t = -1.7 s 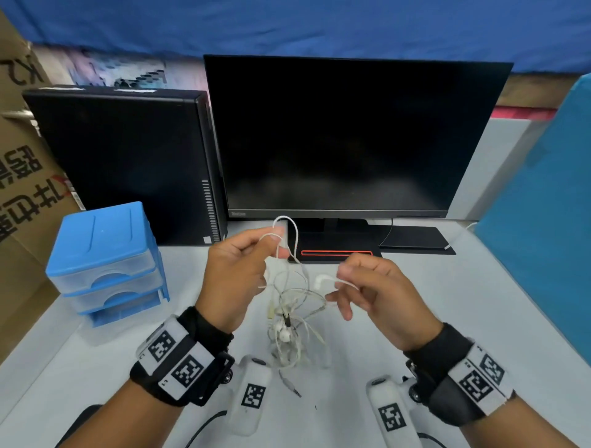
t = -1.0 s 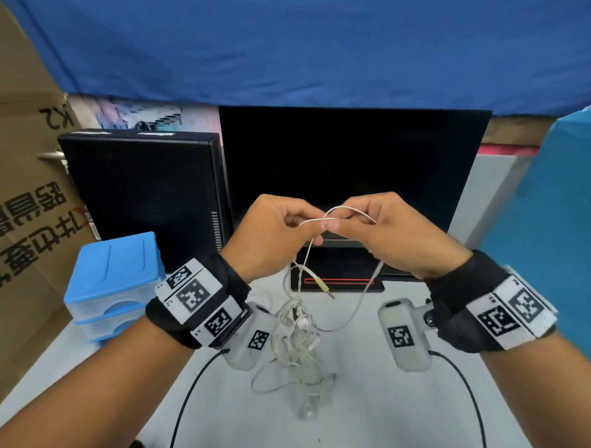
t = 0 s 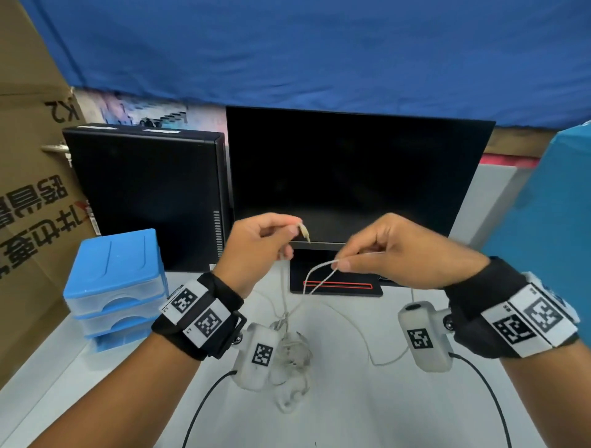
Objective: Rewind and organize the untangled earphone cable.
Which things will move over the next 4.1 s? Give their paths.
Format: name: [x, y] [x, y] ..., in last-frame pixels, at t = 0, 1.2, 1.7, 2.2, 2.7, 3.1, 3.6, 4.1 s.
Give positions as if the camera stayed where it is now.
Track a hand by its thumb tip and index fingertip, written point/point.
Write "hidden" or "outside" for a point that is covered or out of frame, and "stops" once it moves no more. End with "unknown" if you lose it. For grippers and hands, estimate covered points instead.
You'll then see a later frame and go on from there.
white earphone cable: [319, 275] [334, 217] [365, 336] [321, 312] [366, 236] [347, 230] [376, 233] [319, 258]
tangled white earphones: [291, 358] [322, 350] [322, 350] [322, 350] [356, 334] [353, 326] [338, 333] [338, 333]
left hand: [295, 232]/[303, 226] [333, 252]/[341, 247] [316, 298]/[315, 297] [310, 311]/[315, 307] [304, 264]/[311, 271] [355, 236]/[358, 232] [289, 268]/[290, 284] [313, 254]/[314, 276]
right hand: [334, 262]/[330, 267] [345, 173]/[339, 182] [358, 301]/[368, 313] [331, 318]/[332, 312] [398, 220]/[399, 230] [352, 222]/[354, 233] [469, 203]/[466, 205] [314, 261]/[311, 260]

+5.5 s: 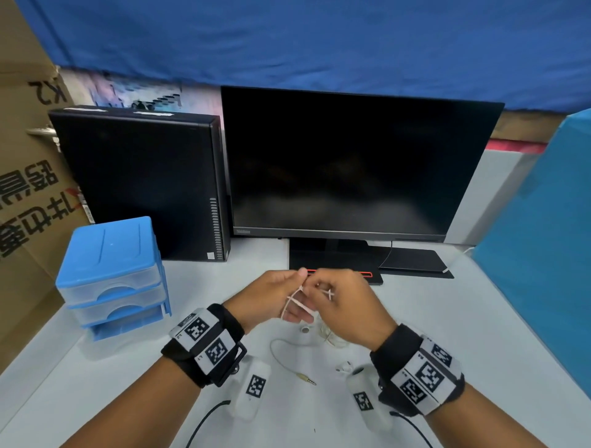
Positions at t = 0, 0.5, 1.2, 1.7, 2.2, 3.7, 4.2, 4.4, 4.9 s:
white earphone cable: [300, 300] [318, 276] [315, 280] [294, 287] [326, 298] [293, 288] [318, 305] [306, 300] [327, 310]
left hand: [306, 269]/[318, 289] [315, 289]/[323, 299] [309, 281]/[329, 287] [290, 275]/[305, 266] [314, 307]/[340, 305] [284, 278]/[305, 271] [313, 295]/[334, 308] [307, 279]/[328, 286] [319, 302]/[329, 328]
right hand: [305, 289]/[302, 297] [335, 256]/[328, 256] [325, 257]/[316, 259] [289, 330]/[285, 346] [340, 284]/[332, 286] [295, 350]/[295, 376] [333, 290]/[323, 295] [317, 308]/[309, 319] [338, 298]/[333, 316]

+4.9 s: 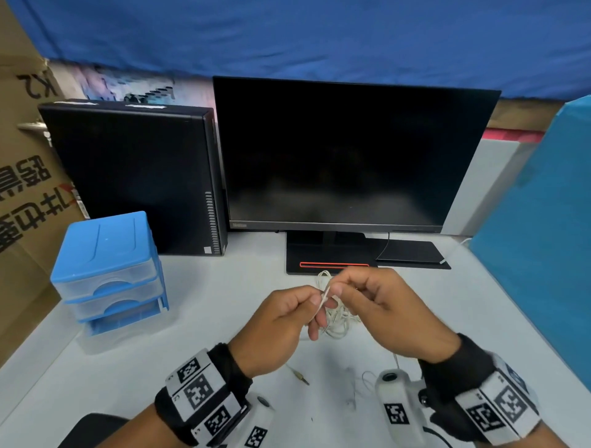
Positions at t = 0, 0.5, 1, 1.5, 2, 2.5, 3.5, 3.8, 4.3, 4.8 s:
white earphone cable: [322, 300] [277, 262] [265, 261] [266, 260] [331, 287] [277, 269] [305, 292] [325, 303] [293, 285] [288, 310]
left hand: [315, 293]/[325, 319] [268, 245]/[289, 240] [253, 235]/[275, 237] [252, 239]/[271, 234] [319, 289]/[335, 302] [268, 257]/[290, 258] [297, 277]/[321, 284] [315, 297]/[333, 319] [283, 267]/[300, 262] [286, 280]/[303, 285]
right hand: [333, 288]/[328, 307] [301, 312]/[288, 322] [314, 311]/[310, 326] [304, 326]/[308, 348] [349, 259]/[339, 272] [285, 327]/[282, 342] [324, 310]/[316, 326] [338, 283]/[330, 295] [302, 317]/[297, 304] [293, 328]/[279, 319]

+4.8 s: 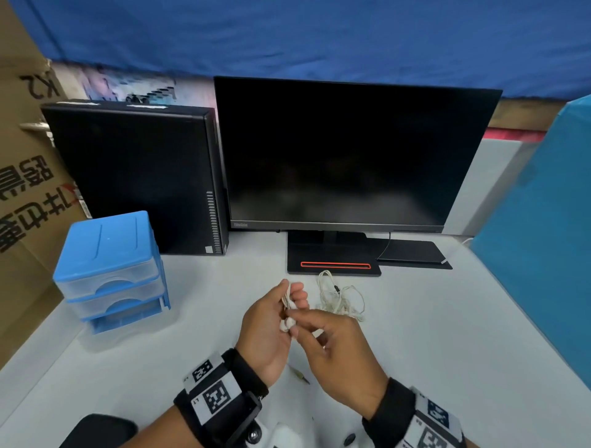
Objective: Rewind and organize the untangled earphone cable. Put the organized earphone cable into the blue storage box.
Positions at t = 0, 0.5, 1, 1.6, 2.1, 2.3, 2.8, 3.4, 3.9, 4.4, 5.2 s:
white earphone cable: [288, 309] [292, 324] [295, 327] [314, 303] [315, 320] [311, 316] [312, 314] [308, 314] [307, 316] [332, 310] [376, 298]
left hand: [287, 279]/[304, 284] [284, 279]/[288, 311] [284, 286]/[300, 316] [328, 329]/[336, 318] [304, 292]/[324, 306] [325, 336]/[325, 311] [311, 328]/[317, 302] [315, 311]/[323, 314] [320, 339]/[321, 313] [327, 312]/[336, 296] [370, 296]/[363, 290]
right hand: [294, 327]/[280, 318] [297, 312]/[299, 319] [299, 317]/[299, 330] [323, 297]/[319, 306] [320, 311]/[320, 320] [319, 310]/[320, 321] [320, 303]/[319, 309] [317, 306]/[314, 313] [315, 308]/[313, 313] [334, 300]/[333, 309] [380, 296]/[388, 293]

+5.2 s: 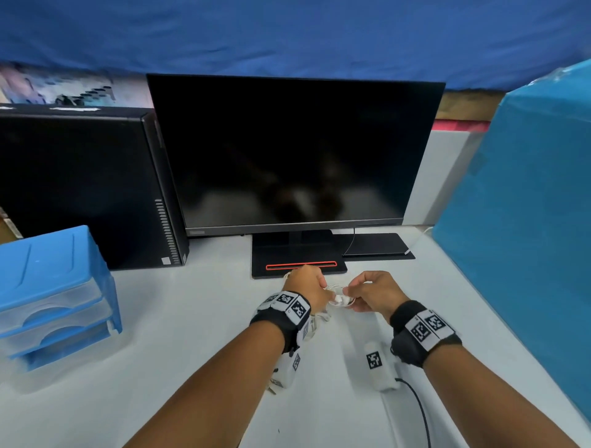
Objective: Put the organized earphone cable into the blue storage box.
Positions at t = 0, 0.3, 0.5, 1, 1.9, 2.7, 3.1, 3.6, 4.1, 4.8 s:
white earphone cable: [340, 297] [352, 290] [355, 289] [364, 285] [367, 303] hidden hidden hidden [369, 305] hidden
tangled white earphones: [316, 321] [316, 321] [316, 321] [316, 321] [316, 321] [279, 304] [255, 264] [259, 295] [263, 301] [265, 295]
left hand: [334, 296]/[327, 290] [350, 292]/[348, 288] [357, 306]/[351, 294] [356, 282]/[363, 283] [346, 296]/[347, 286] [272, 292]/[279, 298] [219, 268]/[217, 280] [254, 288]/[253, 294] [227, 270]/[231, 272] [239, 281]/[245, 271]
right hand: [344, 294]/[352, 291] [352, 285]/[360, 282] [356, 281]/[362, 278] [353, 276]/[357, 271] [376, 298]/[376, 296] [295, 304]/[297, 292] [266, 253]/[265, 262] [276, 269]/[268, 270] [293, 287]/[295, 291] [309, 237]/[305, 242]

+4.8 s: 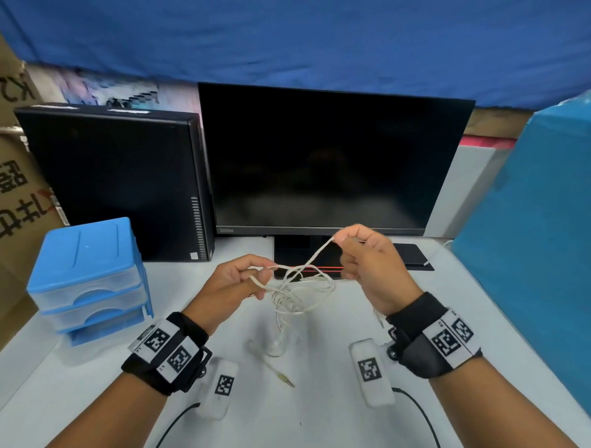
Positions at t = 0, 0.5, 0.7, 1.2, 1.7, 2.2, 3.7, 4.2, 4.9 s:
tangled white earphones: [295, 291] [317, 298] [307, 300] [282, 256] [281, 269] [278, 244] [284, 281] [292, 325] [248, 288]
left hand: [275, 276]/[277, 268] [279, 289]/[290, 259] [296, 271]/[293, 266] [263, 222]/[271, 234] [281, 223]/[276, 241] [237, 231]/[242, 239] [287, 271]/[275, 276] [297, 300]/[296, 302] [233, 271]/[240, 273]
right hand: [339, 240]/[336, 244] [302, 241]/[297, 249] [296, 236]/[291, 245] [291, 267]/[301, 260] [274, 253]/[301, 259] [315, 219]/[310, 224] [308, 232]/[303, 243] [300, 312]/[300, 308] [323, 283]/[321, 293]

